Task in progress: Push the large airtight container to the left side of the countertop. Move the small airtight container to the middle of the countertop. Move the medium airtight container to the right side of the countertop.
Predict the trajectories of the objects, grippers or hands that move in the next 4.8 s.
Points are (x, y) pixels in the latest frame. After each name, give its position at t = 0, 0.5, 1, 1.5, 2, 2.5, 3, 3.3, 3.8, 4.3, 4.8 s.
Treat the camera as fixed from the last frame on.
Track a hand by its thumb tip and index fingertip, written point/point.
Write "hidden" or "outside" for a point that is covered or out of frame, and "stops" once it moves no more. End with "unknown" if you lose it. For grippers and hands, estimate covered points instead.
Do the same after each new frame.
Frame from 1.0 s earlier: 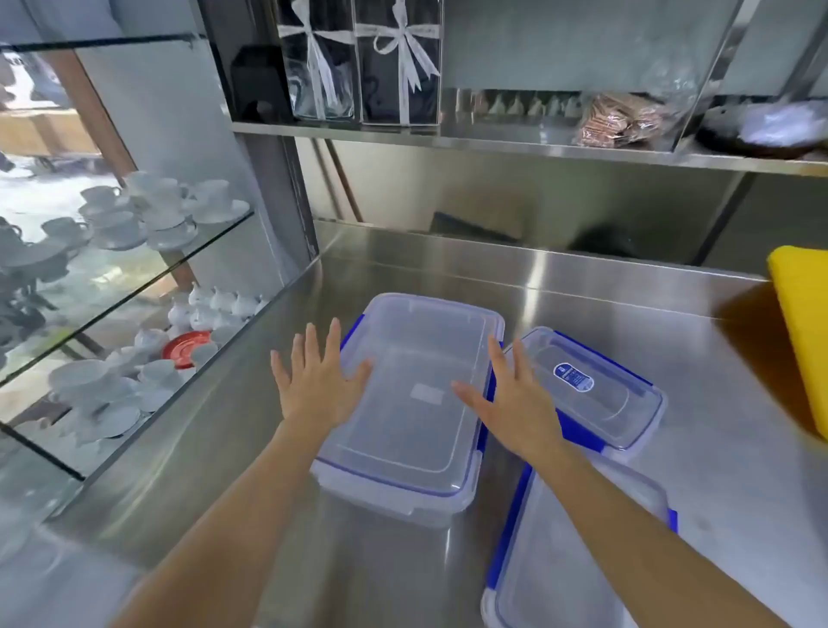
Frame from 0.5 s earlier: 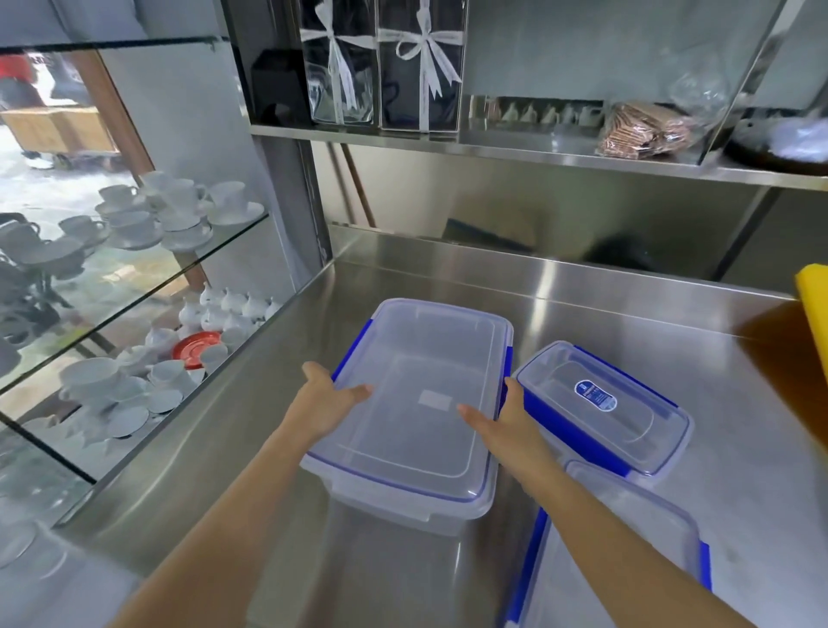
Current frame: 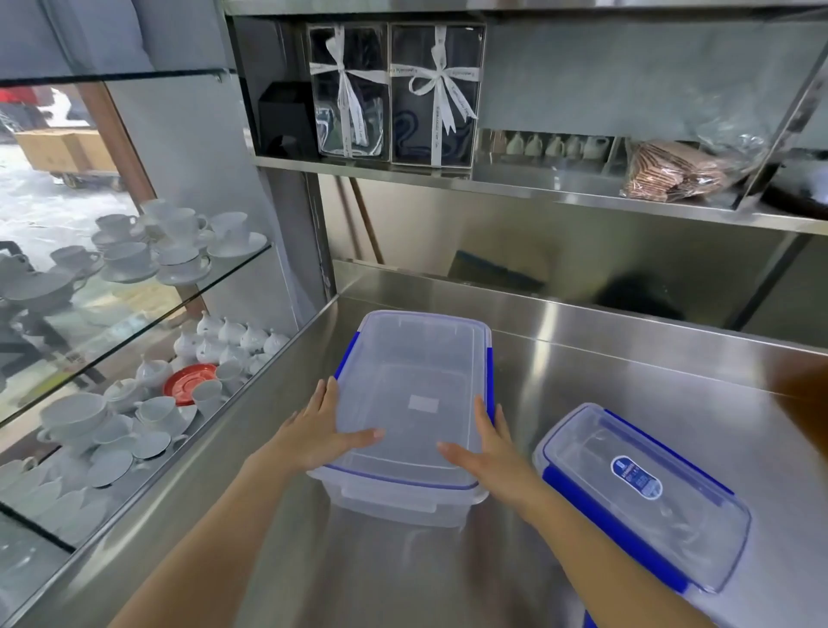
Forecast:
large clear container with blue clips: (414, 405) (405, 343) (403, 337) (390, 334) stops
small clear container with blue label: (639, 489) (639, 489) (639, 489) (630, 483) (613, 451) (568, 415) (543, 353) stops
medium clear container with blue clips: outside outside outside outside outside outside outside outside outside (597, 609) (597, 517)
left hand: (384, 427)/(334, 374) (379, 351)/(341, 319) (371, 343)/(341, 313) (569, 465)/(539, 481) (635, 476)/(579, 425) (567, 473)/(552, 409) (535, 387)/(507, 348) (548, 407)/(519, 362) (646, 604)/(618, 531) (599, 575)/(597, 542) (644, 584)/(566, 482)
right hand: (432, 440)/(474, 387) (420, 358)/(456, 328) (426, 345)/(457, 323) (613, 428)/(626, 408) (640, 447)/(662, 445) (599, 496)/(611, 410) (568, 397)/(575, 364) (576, 410)/(600, 375) (649, 617)/(618, 542) (674, 558)/(685, 505) (714, 610)/(745, 600)

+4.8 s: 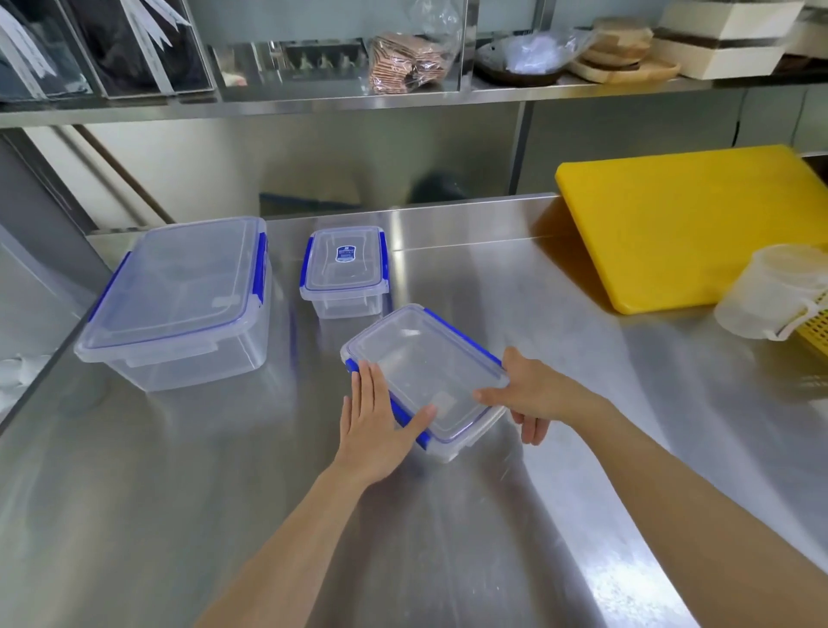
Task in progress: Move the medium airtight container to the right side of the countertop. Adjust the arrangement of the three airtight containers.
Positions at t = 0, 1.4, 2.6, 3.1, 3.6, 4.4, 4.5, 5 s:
large clear container with blue clips: (181, 291) (181, 291) (181, 291) (181, 291) (181, 291) (181, 291) (181, 291) (202, 297)
small clear container with blue label: (345, 264) (345, 264) (345, 264) (345, 264) (373, 263) (383, 265) stops
medium clear container with blue clips: (424, 378) (454, 282) (516, 248) stops
left hand: (434, 401)/(370, 356) (460, 311)/(423, 267) (520, 259)/(493, 251) (328, 256)/(291, 255) (350, 267)/(341, 270) (237, 224)/(220, 224) (189, 247)/(156, 258) (181, 286)/(145, 286)
right hand: (475, 394)/(497, 379) (479, 314)/(479, 253) (533, 258)/(540, 235) (395, 272)/(408, 237) (383, 284)/(393, 246) (341, 251)/(352, 243) (305, 260)/(320, 257) (240, 295)/(258, 281)

